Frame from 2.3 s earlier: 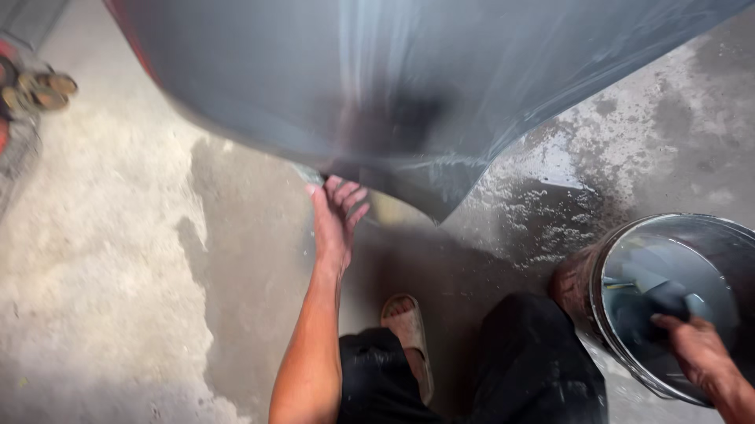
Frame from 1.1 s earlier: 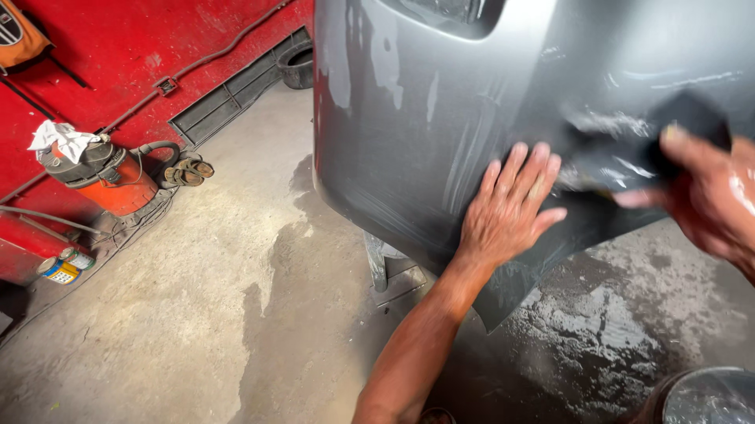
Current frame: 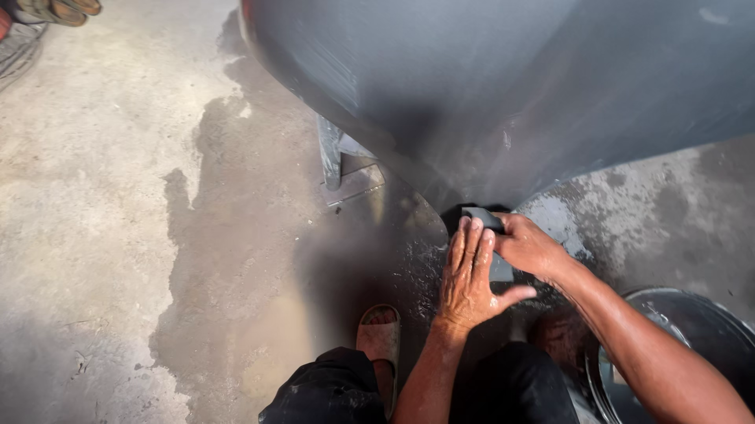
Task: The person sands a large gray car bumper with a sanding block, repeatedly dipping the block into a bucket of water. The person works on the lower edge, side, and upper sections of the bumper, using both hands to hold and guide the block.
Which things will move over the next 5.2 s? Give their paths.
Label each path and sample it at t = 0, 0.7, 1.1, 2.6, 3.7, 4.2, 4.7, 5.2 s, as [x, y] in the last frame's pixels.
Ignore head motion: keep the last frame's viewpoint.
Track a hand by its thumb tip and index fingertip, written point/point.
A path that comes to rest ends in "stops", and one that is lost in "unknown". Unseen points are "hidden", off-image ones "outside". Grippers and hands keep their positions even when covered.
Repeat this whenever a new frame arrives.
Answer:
sanding block wrapped in dark gray sandpaper: [490, 233] [398, 172] [432, 184] outside outside outside outside outside
left hand: [525, 290]/[485, 234] [424, 183]/[389, 162] [444, 191]/[407, 170] outside outside outside outside outside
right hand: [483, 234]/[474, 224] [555, 186]/[516, 177] [555, 194]/[523, 174] [541, 192]/[512, 181] [527, 196]/[493, 208] [526, 197]/[494, 211] [522, 194]/[488, 209] [517, 193]/[483, 199]

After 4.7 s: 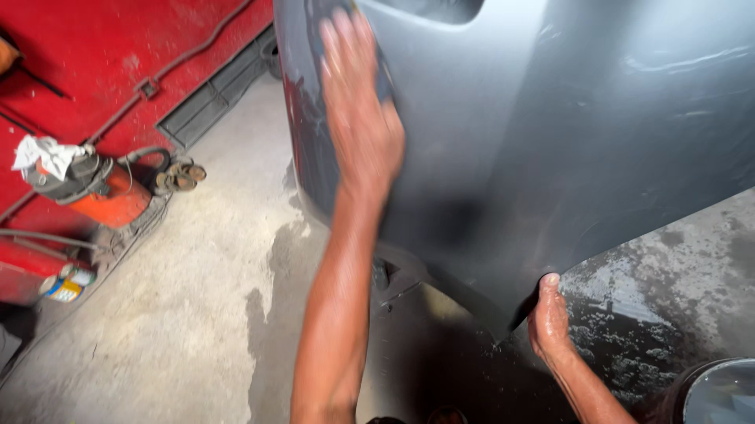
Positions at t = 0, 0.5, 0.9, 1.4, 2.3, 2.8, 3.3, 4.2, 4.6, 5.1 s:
sanding block wrapped in dark gray sandpaper: [354, 53] [422, 140] [478, 186] [476, 134] outside outside [398, 60] [403, 58] [414, 62] [372, 70]
left hand: [381, 105]/[364, 37] [408, 153]/[421, 78] [459, 165]/[492, 115] [464, 151]/[509, 86] [499, 1]/outside [503, 38]/outside [396, 111]/[416, 36] [352, 69]/[390, 7] [363, 76]/[395, 11] [354, 110]/[371, 25]
right hand: [555, 275]/[527, 293] [550, 276]/[520, 284] [542, 274]/[516, 282] [532, 273]/[511, 283] [523, 272]/[506, 292] [528, 276]/[506, 288] [536, 273]/[515, 282] [526, 274]/[508, 279] stops

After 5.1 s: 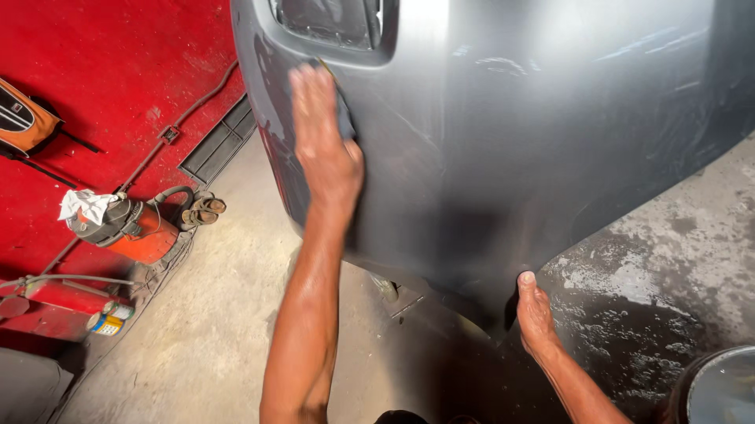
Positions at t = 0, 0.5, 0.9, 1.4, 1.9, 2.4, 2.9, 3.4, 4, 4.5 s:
sanding block wrapped in dark gray sandpaper: [330, 104] [300, 114] [349, 211] [391, 255] [369, 256] [319, 239] [316, 237] [309, 210] [298, 123] hidden
left hand: [322, 140]/[321, 67] [314, 154]/[295, 94] [360, 201]/[325, 175] [397, 249]/[365, 233] [390, 266]/[365, 251] [338, 240]/[314, 232] [317, 237]/[300, 224] [309, 201]/[285, 185] [312, 131]/[282, 99] [318, 136]/[303, 89]
right hand: [526, 276]/[509, 284] [528, 277]/[511, 287] [528, 277]/[510, 283] [540, 269]/[517, 275] [549, 266]/[526, 260] [558, 264]/[536, 270] [567, 266]/[545, 257] [566, 266]/[542, 258] [564, 272]/[541, 271] [557, 273]/[538, 296]

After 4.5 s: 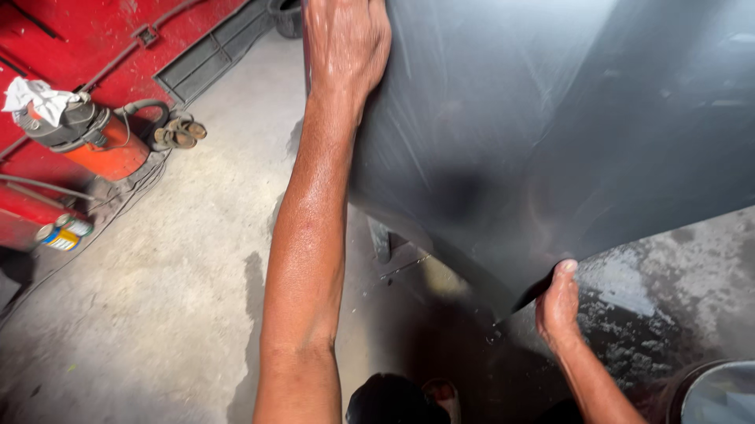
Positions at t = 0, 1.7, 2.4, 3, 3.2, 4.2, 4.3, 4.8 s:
sanding block wrapped in dark gray sandpaper: hidden outside outside outside outside [525, 114] [551, 61] [580, 46]
left hand: [368, 57]/outside outside outside outside outside [505, 133]/[555, 89] [510, 105]/[564, 54] [533, 86]/[590, 23]
right hand: [569, 261]/[542, 280] [543, 253]/[519, 271] [537, 254]/[509, 266] [531, 253]/[508, 265] [529, 252]/[516, 277] [521, 257]/[511, 282] [522, 258]/[513, 284] [520, 259]/[506, 279]

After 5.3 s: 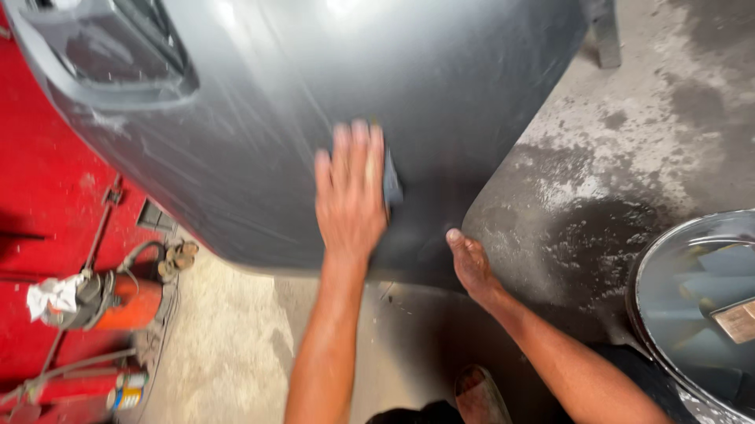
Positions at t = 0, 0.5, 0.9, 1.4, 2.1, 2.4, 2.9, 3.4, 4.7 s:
sanding block wrapped in dark gray sandpaper: [375, 171] [405, 207] [471, 291] [711, 296] [749, 278] outside [560, 109] [533, 260] [515, 101]
left hand: [372, 175]/[378, 132] [402, 210]/[409, 174] [466, 310]/[471, 288] [476, 300]/[473, 264] [430, 292]/[422, 268] [452, 246]/[429, 206] [473, 199]/[480, 150] [419, 298]/[413, 293] [385, 274]/[402, 268]
right hand: [452, 228]/[461, 251] [462, 241]/[467, 235] [494, 323]/[462, 274] [687, 305]/[665, 280] [674, 338]/[675, 325] [720, 263]/[707, 256] [616, 79]/[582, 83] [534, 249]/[522, 256] [491, 142]/[530, 93]

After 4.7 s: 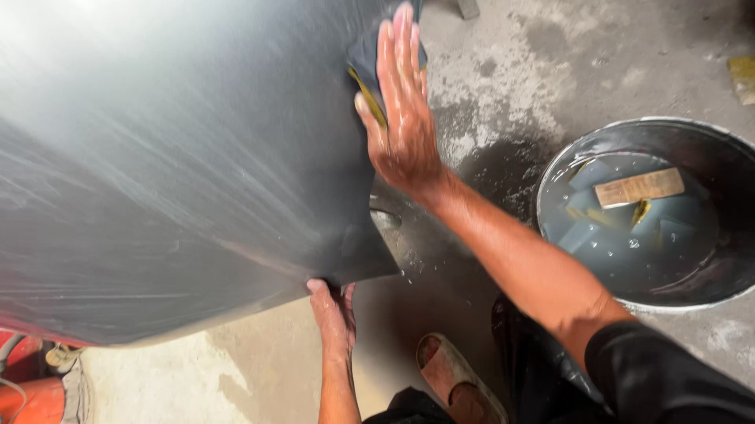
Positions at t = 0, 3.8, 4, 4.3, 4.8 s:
sanding block wrapped in dark gray sandpaper: [377, 68] outside [364, 33] [347, 141] [283, 146]
left hand: [309, 279]/[327, 265] [323, 266]/[336, 251] [325, 264]/[345, 259] [323, 268]/[342, 259] [325, 266]/[336, 253]
right hand: [367, 117]/[390, 57] outside unknown

